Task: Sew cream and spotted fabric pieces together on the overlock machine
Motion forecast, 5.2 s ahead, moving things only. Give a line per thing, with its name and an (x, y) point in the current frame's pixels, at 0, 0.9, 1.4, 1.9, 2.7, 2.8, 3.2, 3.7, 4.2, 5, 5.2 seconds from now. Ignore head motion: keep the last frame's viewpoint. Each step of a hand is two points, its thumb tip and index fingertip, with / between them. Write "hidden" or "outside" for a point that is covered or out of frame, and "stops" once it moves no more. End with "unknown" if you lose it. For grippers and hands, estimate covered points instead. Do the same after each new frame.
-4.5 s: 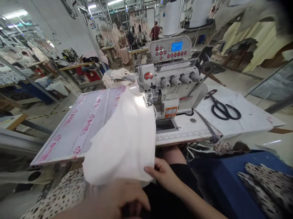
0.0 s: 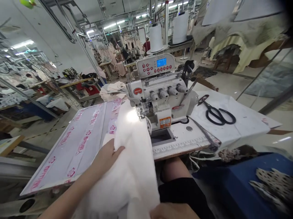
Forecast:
cream and spotted fabric garment: (128, 167) (124, 148) (121, 140) (118, 130) (119, 132) (119, 134) (113, 152) (107, 155) (116, 151) (115, 149) (110, 134)
left hand: (121, 145)/(119, 138) (114, 124)/(113, 123) (113, 113)/(113, 111) (113, 103)/(113, 100) (112, 144)/(114, 136) (112, 141)/(116, 137) (93, 149)/(98, 141) (72, 144)/(74, 144) (105, 120)/(108, 116) (113, 121)/(116, 121) (132, 146)/(130, 139)

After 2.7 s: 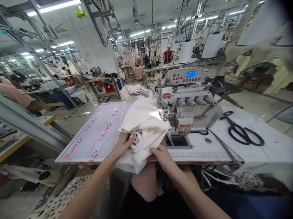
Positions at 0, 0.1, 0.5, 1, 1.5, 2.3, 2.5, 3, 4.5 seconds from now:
cream and spotted fabric garment: (142, 128) (142, 130) (137, 143) (131, 145) (138, 144) (142, 141) (139, 127) (146, 131) (142, 127)
left hand: (135, 137)/(135, 131) (135, 135)/(137, 132) (123, 137)/(126, 131) (105, 129)/(104, 130) (133, 115)/(134, 113) (144, 117)/(144, 117) (158, 142)/(155, 135) (155, 134)/(160, 134) (163, 128)/(165, 129)
right hand: (148, 149)/(147, 150) (149, 156)/(146, 153) (153, 150)/(145, 148) (147, 178)/(144, 172) (150, 184)/(147, 176) (160, 147)/(157, 138) (147, 140)/(144, 136) (170, 140)/(171, 128) (168, 145)/(168, 149)

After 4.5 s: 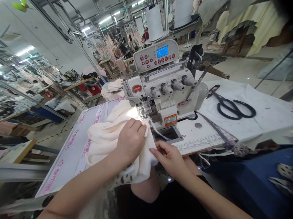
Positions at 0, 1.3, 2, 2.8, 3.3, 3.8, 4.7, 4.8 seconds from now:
cream and spotted fabric garment: (117, 137) (118, 136) (123, 140) (118, 139) (124, 145) (115, 144) (128, 150) (127, 152)
left hand: (142, 131)/(145, 131) (135, 159)/(137, 150) (149, 168)/(153, 155) (147, 138)/(149, 131) (107, 152)/(114, 145) (115, 201)/(127, 194) outside outside
right hand: (152, 148)/(153, 152) (122, 154)/(120, 154) (152, 159)/(145, 164) (148, 138)/(146, 143) (145, 163)/(144, 159) unknown

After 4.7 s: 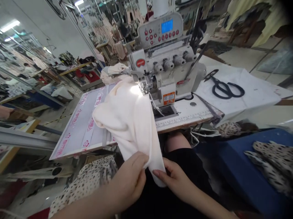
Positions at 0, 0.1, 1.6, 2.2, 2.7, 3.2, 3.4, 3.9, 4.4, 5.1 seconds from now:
cream and spotted fabric garment: (130, 119) (130, 120) (129, 129) (127, 128) (131, 128) (129, 117) (128, 111) (131, 104) (132, 109) (128, 101)
left hand: (143, 172)/(153, 167) (145, 178)/(153, 175) (154, 205)/(162, 204) (152, 181)/(152, 169) (115, 143)/(122, 135) (111, 124)/(118, 118) (117, 120)/(120, 114) unknown
right hand: (153, 170)/(150, 171) (155, 179)/(154, 182) (167, 185)/(174, 218) (165, 195)/(156, 201) unknown

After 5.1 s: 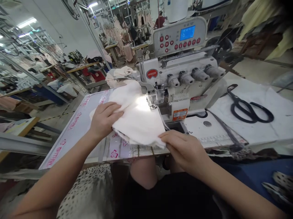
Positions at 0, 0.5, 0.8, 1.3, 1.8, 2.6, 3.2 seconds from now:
cream and spotted fabric garment: (133, 116) (129, 100) (117, 102) (118, 103) (118, 102) (114, 100) (108, 103)
left hand: (120, 117)/(123, 114) (119, 112)/(127, 99) (152, 123)/(158, 118) (150, 119)/(155, 119) (152, 128)/(158, 124) (145, 113)/(150, 110) (135, 86)/(136, 90)
right hand: (168, 141)/(161, 145) (162, 122)/(156, 122) (162, 122)/(156, 119) (162, 124)/(155, 124) (162, 128)/(156, 129) (157, 116)/(152, 115) (171, 133)/(168, 134)

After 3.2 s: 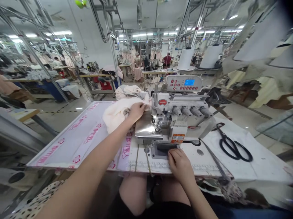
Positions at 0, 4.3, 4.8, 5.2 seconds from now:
cream and spotted fabric garment: (120, 114) outside hidden hidden
left hand: (145, 106)/(146, 109) outside unknown

